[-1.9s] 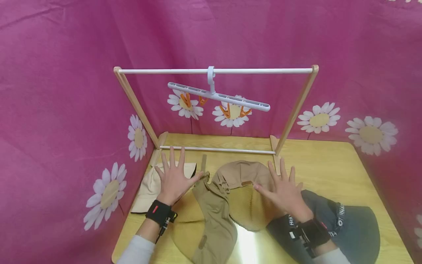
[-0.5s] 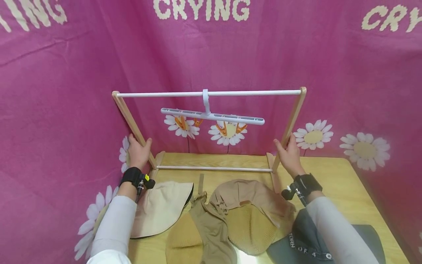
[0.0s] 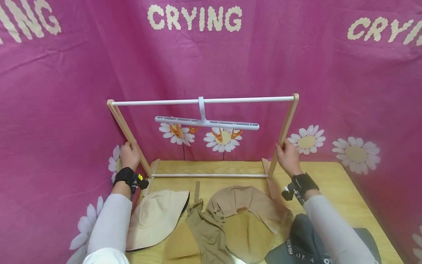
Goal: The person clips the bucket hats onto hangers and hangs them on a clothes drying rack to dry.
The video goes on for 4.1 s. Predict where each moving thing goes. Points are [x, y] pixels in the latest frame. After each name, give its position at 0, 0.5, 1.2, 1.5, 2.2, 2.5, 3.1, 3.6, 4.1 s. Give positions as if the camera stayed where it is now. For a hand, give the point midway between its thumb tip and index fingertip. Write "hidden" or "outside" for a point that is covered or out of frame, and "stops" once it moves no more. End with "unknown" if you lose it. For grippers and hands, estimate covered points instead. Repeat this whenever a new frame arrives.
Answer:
wooden drying rack with white rails: [206, 100] [210, 100] [224, 100] [228, 100] [236, 102] [240, 102] stops
white hanger with orange clips: [205, 123] [208, 123] [221, 122] [224, 123] [231, 124] [235, 126] stops
left hand: [141, 143] [142, 144] [152, 145] [154, 146] [161, 150] [164, 150] [166, 151] [166, 151] [168, 159]
right hand: [276, 143] [279, 145] [290, 143] [294, 143] [302, 143] [306, 144] [308, 144] [307, 147] [301, 147]

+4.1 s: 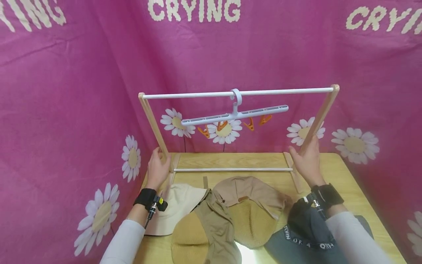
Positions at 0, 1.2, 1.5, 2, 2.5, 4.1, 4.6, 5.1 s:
dark gray bucket hat with lettered band: [315, 232] [315, 232] [315, 232] [315, 232] [321, 236] [326, 240] [319, 234] [313, 228]
left hand: [170, 150] [206, 129] [211, 127] [214, 128] [214, 126] [213, 130] [212, 132] [214, 133]
right hand: [299, 138] [317, 186] [340, 203] [361, 219] [364, 227] [364, 218] [356, 205] [343, 192]

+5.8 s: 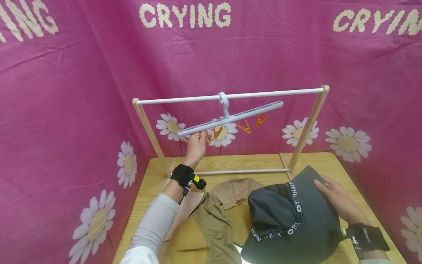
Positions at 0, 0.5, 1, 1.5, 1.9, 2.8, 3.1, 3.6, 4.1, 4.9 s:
dark gray bucket hat with lettered band: [290, 219] [281, 214] [266, 206] [249, 207] [234, 208] [217, 207] [212, 206] [209, 204] [203, 199] [194, 195]
right hand: [312, 177] [295, 169] [279, 160] [262, 160] [247, 161] [223, 159] [218, 157] [216, 153] [213, 149] [210, 149]

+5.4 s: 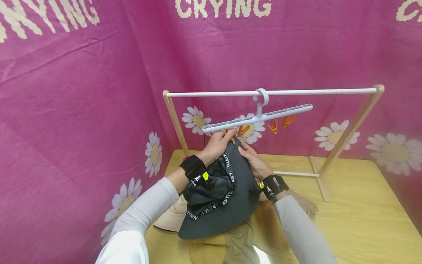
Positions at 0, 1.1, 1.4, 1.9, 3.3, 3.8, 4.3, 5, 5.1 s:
dark gray bucket hat with lettered band: [220, 191] [219, 189] [228, 173] stops
tan sun hat with straw brim: [272, 219] [272, 219] [272, 219] [272, 219] [272, 219] [275, 212] [277, 209] stops
left hand: [238, 131] [231, 144] [240, 140] [252, 133] [259, 126] [263, 127] stops
right hand: [238, 146] [243, 147] [254, 150] [279, 163] unknown

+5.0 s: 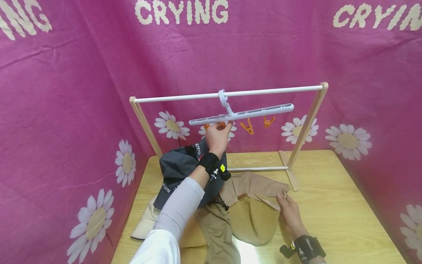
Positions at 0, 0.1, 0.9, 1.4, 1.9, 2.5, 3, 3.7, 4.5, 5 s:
tan sun hat with straw brim: [253, 201] [253, 201] [257, 195] [258, 192] [261, 193] [262, 202] [263, 204] [256, 199] [252, 198] [247, 193]
right hand: [279, 190] [279, 190] [284, 185] [287, 175] [289, 167] [280, 163] [269, 162] [249, 160] [237, 161] [234, 155]

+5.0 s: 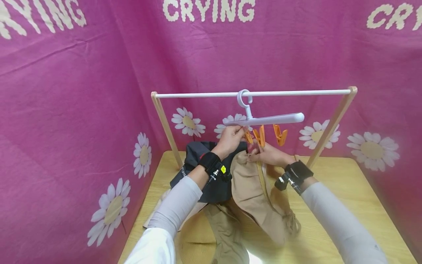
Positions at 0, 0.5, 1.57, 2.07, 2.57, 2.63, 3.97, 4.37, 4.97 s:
tan sun hat with straw brim: [262, 196] [259, 190] [253, 182] [257, 177] [252, 173] [251, 172] [247, 166] [249, 162] [250, 163]
left hand: [250, 131] [250, 130] [244, 134] [243, 134] [241, 133] [240, 133] [246, 132] [249, 131] [244, 130]
right hand: [250, 156] [248, 150] [250, 137] [255, 139] unknown

